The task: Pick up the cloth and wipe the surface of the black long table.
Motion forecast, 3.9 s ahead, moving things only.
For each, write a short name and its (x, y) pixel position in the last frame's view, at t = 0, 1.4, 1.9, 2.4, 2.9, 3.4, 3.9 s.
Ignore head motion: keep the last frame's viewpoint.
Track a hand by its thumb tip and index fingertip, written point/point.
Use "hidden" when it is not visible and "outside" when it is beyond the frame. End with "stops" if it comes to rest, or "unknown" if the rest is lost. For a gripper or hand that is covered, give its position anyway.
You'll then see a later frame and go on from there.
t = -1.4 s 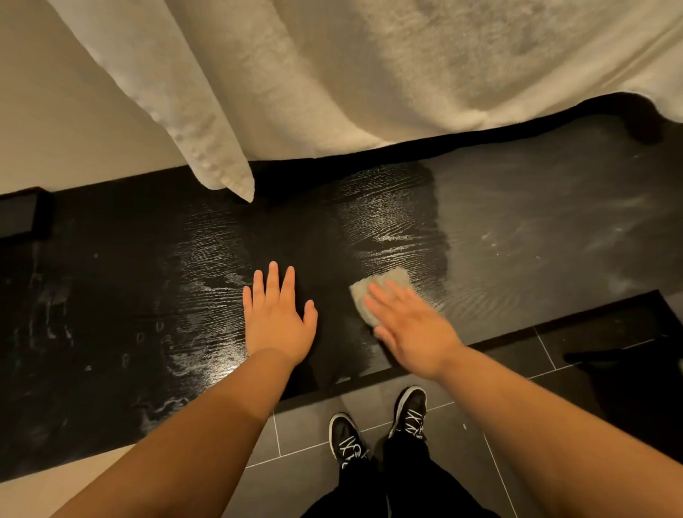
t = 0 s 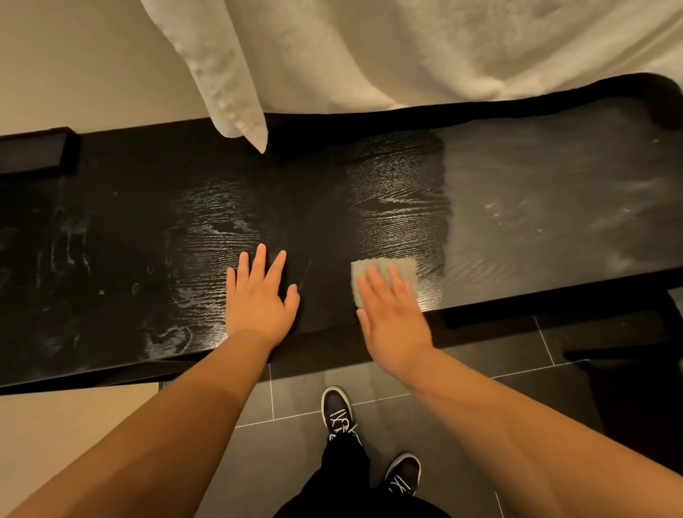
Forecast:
grey cleaning cloth: (384, 283) (516, 241) (533, 233) (535, 223) (504, 223) (496, 215) (477, 216)
left hand: (291, 284)/(279, 251) (398, 258)/(365, 232) stops
right hand: (363, 309)/(367, 279) (502, 266)/(499, 240) (521, 259)/(514, 234) (523, 249)/(515, 225) (500, 251)/(488, 226) (490, 242)/(480, 218) (476, 243)/(460, 220)

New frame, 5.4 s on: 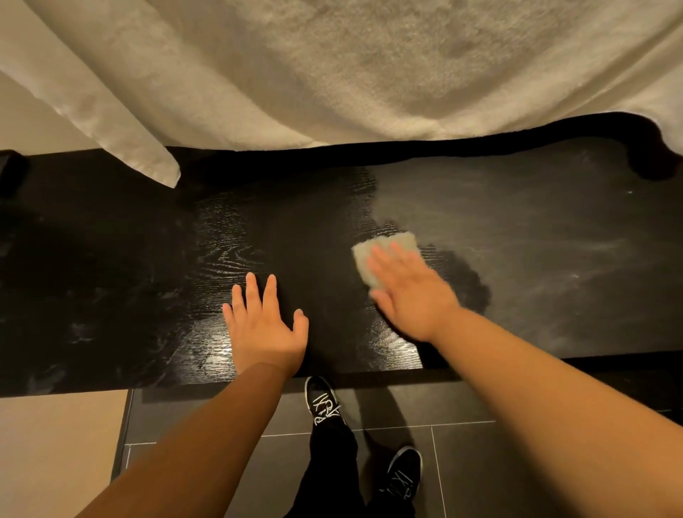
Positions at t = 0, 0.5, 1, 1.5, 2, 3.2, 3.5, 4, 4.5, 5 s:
grey cleaning cloth: (385, 258) (417, 276) (418, 283) (404, 254) (395, 233) (406, 206) (388, 204) (401, 199) (393, 188) (389, 177)
left hand: (296, 309)/(268, 277) (297, 308)/(268, 276) (296, 308)/(268, 276) (331, 248)/(312, 223) (330, 247)/(315, 218) (332, 248)/(314, 217) (332, 247)/(315, 216) (333, 236)/(315, 209) (328, 213)/(315, 180) (328, 214)/(316, 180)
right hand: (376, 290)/(372, 258) (409, 312)/(404, 279) (410, 323)/(403, 289) (396, 288)/(391, 260) (379, 263)/(377, 236) (395, 232)/(392, 206) (366, 229)/(371, 197) (374, 221)/(382, 193) (368, 206)/(374, 184) (366, 194)/(371, 173)

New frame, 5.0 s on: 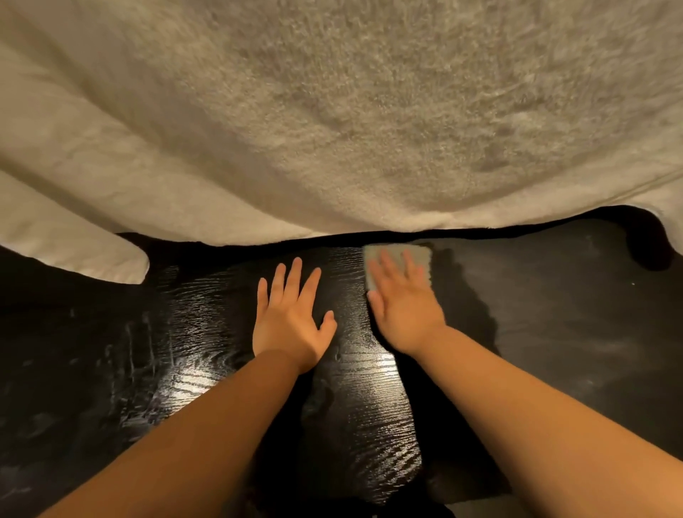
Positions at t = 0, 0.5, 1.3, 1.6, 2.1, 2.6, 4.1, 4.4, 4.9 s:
grey cleaning cloth: (397, 269) (379, 266) (432, 245) (396, 261) (412, 269) (427, 282) (523, 241) (500, 253) (517, 259)
left hand: (330, 310)/(314, 266) (330, 310)/(314, 266) (331, 311)/(314, 266) (330, 311)/(315, 267) (330, 311)/(314, 267) (329, 310)/(314, 268) (446, 306)/(422, 265) stops
right hand: (373, 289)/(376, 258) (357, 287)/(359, 256) (408, 254)/(421, 251) (381, 287)/(381, 257) (396, 296)/(396, 266) (408, 307)/(409, 275) (498, 258)/(496, 237) (493, 279)/(483, 247) (516, 289)/(496, 259)

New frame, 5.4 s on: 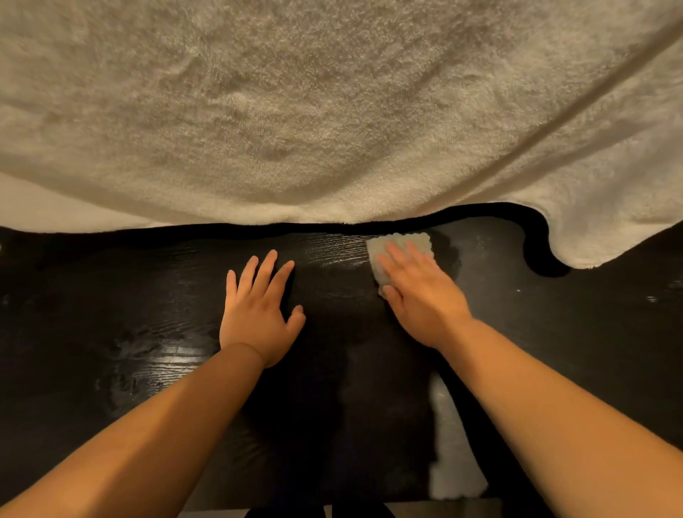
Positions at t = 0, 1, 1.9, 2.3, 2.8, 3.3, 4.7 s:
grey cleaning cloth: (400, 260) (388, 293) (358, 341) (407, 356) (397, 390) (388, 417) (394, 441)
left hand: (300, 304)/(286, 261) (300, 306)/(287, 261) (291, 321)/(287, 284) (285, 364)/(283, 321) (271, 420)/(273, 370) (278, 436)/(270, 377) (279, 435)/(270, 378)
right hand: (387, 287)/(385, 256) (376, 324)/(375, 289) (333, 375)/(341, 335) (374, 370)/(391, 335) (362, 408)/(379, 365) (348, 445)/(368, 396) (379, 484)/(381, 433)

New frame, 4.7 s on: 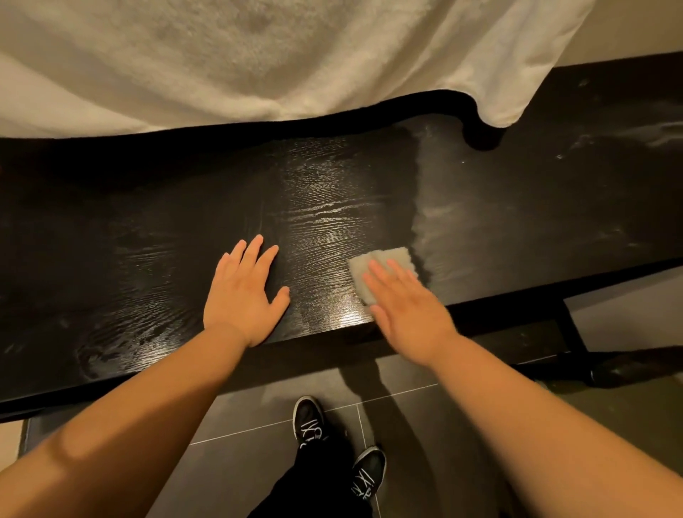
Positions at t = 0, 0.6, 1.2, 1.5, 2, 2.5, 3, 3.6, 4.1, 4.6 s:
grey cleaning cloth: (382, 274) (435, 263) (483, 251) (423, 265) (430, 260) (428, 249) (420, 243) (417, 229) (422, 230) (415, 222)
left hand: (287, 285)/(272, 245) (285, 284)/(271, 244) (339, 281)/(321, 246) (370, 272)/(350, 238) (370, 263)/(347, 232) stops
right hand: (375, 307)/(371, 275) (419, 288)/(420, 258) (461, 269)/(470, 240) (418, 294)/(408, 264) (430, 289)/(416, 259) (417, 282)/(407, 248) (410, 276)/(399, 244) (419, 259)/(404, 229) (423, 262)/(408, 233) (418, 252)/(398, 227)

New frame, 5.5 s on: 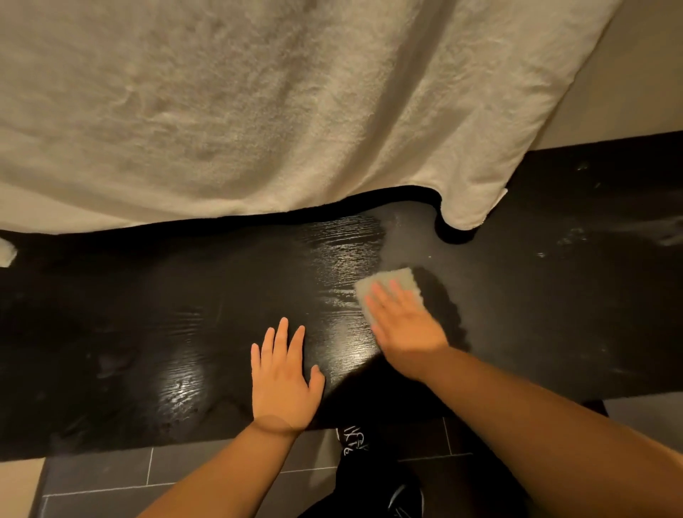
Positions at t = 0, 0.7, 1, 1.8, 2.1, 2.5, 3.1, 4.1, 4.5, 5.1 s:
grey cleaning cloth: (388, 296) (388, 273) (393, 263) (399, 245) (390, 255) (411, 217) (383, 222) (405, 249) (457, 240) (470, 256)
left hand: (314, 368)/(300, 334) (336, 284)/(329, 248) (337, 281)/(328, 248) (335, 281)/(326, 247) (335, 273)/(325, 244) (340, 272)/(325, 244) (339, 272)/(325, 244) (340, 271)/(325, 245) (341, 268)/(326, 245) (411, 293)/(393, 260)
right hand: (377, 322)/(369, 289) (378, 307)/(375, 271) (376, 290)/(377, 259) (388, 269)/(387, 241) (375, 284)/(375, 256) (388, 238)/(397, 214) (365, 246)/(366, 220) (390, 278)/(390, 252) (434, 260)/(436, 235) (452, 279)/(450, 256)

